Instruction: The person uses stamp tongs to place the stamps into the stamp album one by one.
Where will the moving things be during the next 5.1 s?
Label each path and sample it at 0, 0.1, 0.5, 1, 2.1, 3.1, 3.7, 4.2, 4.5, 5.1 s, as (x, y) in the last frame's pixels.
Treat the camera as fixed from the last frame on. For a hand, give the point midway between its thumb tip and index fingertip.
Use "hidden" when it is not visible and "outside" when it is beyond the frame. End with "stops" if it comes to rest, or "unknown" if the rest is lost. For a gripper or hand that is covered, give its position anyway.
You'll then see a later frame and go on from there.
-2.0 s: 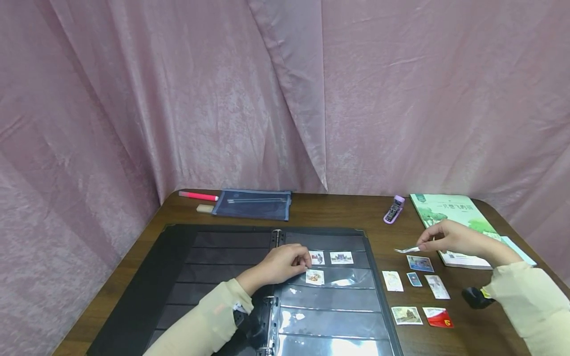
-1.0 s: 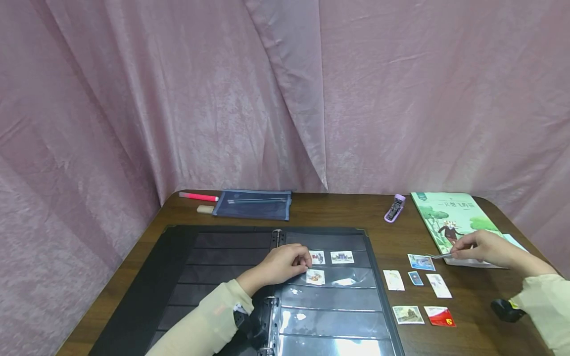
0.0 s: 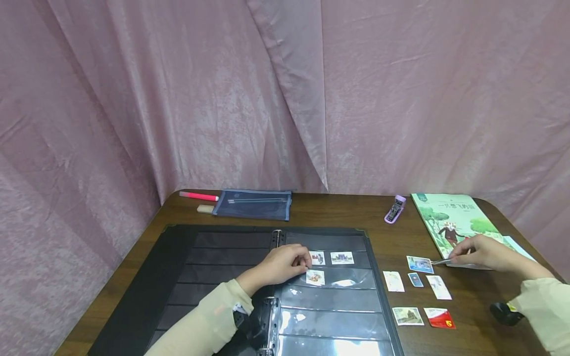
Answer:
metal stamp tongs: (446, 261) (446, 261) (445, 261) (444, 254) (414, 239) (378, 247) (369, 252) (367, 256) (366, 259) (364, 266)
wide blue picture stamp: (420, 264) (419, 265) (417, 266) (416, 258) (387, 245) (353, 255) (346, 260) (344, 266) (343, 269) (343, 277)
right hand: (447, 259) (446, 259) (444, 259) (446, 252) (414, 238) (379, 245) (370, 250) (367, 253) (366, 256) (364, 262)

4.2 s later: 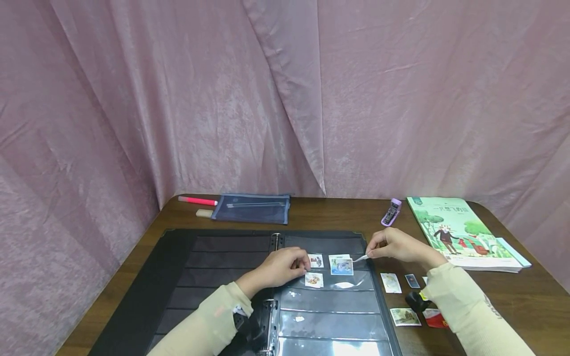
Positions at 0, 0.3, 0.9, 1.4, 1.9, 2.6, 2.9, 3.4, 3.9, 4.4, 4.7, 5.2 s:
metal stamp tongs: (364, 257) (364, 261) (362, 268) (362, 268) (366, 263) (383, 256) (393, 257) (409, 260) (424, 267) (431, 271) stops
wide blue picture stamp: (342, 267) (341, 271) (341, 278) stops
right hand: (364, 255) (364, 257) (362, 264) (362, 264) (368, 259) (385, 253) (395, 253) (412, 257) (427, 263) (434, 267) (436, 269) (434, 272)

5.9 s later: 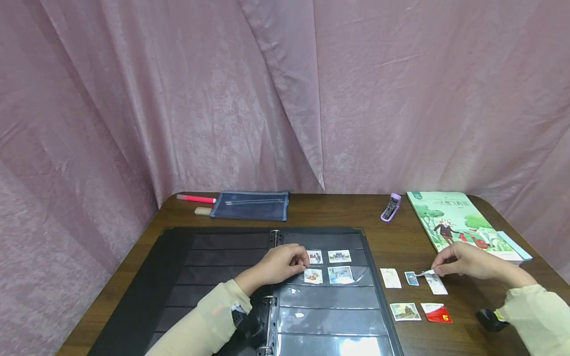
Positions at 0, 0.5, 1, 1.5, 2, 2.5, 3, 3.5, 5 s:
metal stamp tongs: (429, 272) (430, 264) (420, 253) (397, 246) (383, 248) (375, 253) (373, 258) stops
small dark blue stamp: (411, 279) (412, 269) (401, 259) (380, 252) (366, 254) (357, 258) (356, 264) (357, 268) (357, 271)
right hand: (431, 270) (432, 262) (422, 252) (400, 245) (385, 247) (377, 252) (375, 256) (376, 259) (374, 254)

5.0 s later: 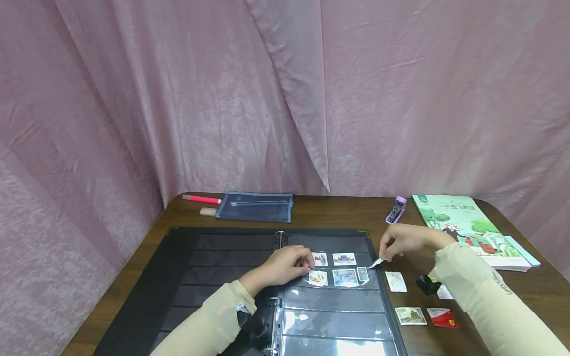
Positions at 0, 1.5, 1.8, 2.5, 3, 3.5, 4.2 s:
metal stamp tongs: (378, 262) (409, 266) (418, 274) (421, 273) (421, 274) (420, 275) (416, 278)
left hand: (308, 268) (308, 294) stops
right hand: (379, 257) (413, 265) (421, 272) (426, 272) (425, 272) (424, 273) (417, 275)

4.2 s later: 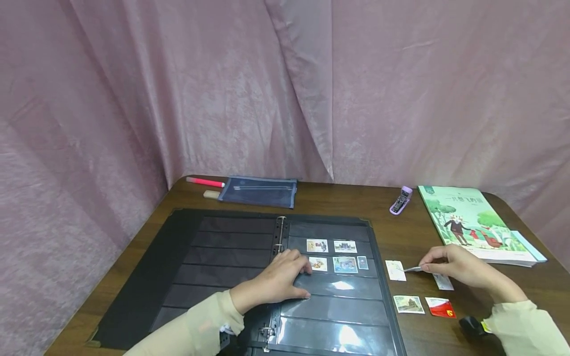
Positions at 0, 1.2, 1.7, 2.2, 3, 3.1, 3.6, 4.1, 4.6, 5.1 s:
metal stamp tongs: (417, 269) (388, 254) (357, 255) (341, 261) (333, 275) (334, 274) (334, 268) (335, 272) (341, 270) (368, 259)
cream stamp with pale green design: (395, 270) (366, 257) (337, 258) (321, 263) (314, 279) stops
right hand: (418, 266) (388, 252) (359, 254) (342, 261) (336, 272) (337, 271) (338, 266) (338, 268) (343, 266) (370, 258)

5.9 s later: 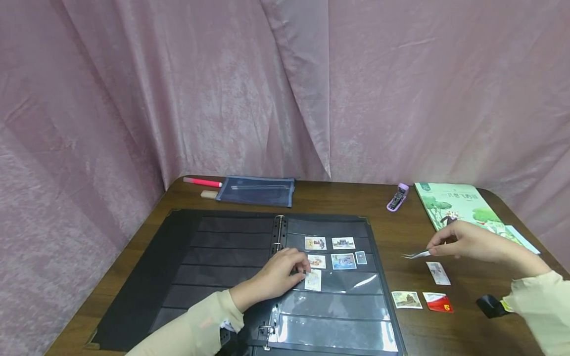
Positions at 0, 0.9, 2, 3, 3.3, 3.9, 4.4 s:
metal stamp tongs: (421, 254) (465, 263) (461, 261) (438, 237) (424, 234) (399, 237) (372, 246)
tall white stamp with grey design: (438, 273) (438, 273) (439, 270) (414, 245) (400, 244) (374, 247) (348, 254)
right hand: (426, 251) (467, 260) (465, 257) (443, 236) (429, 233) (401, 237) (375, 244)

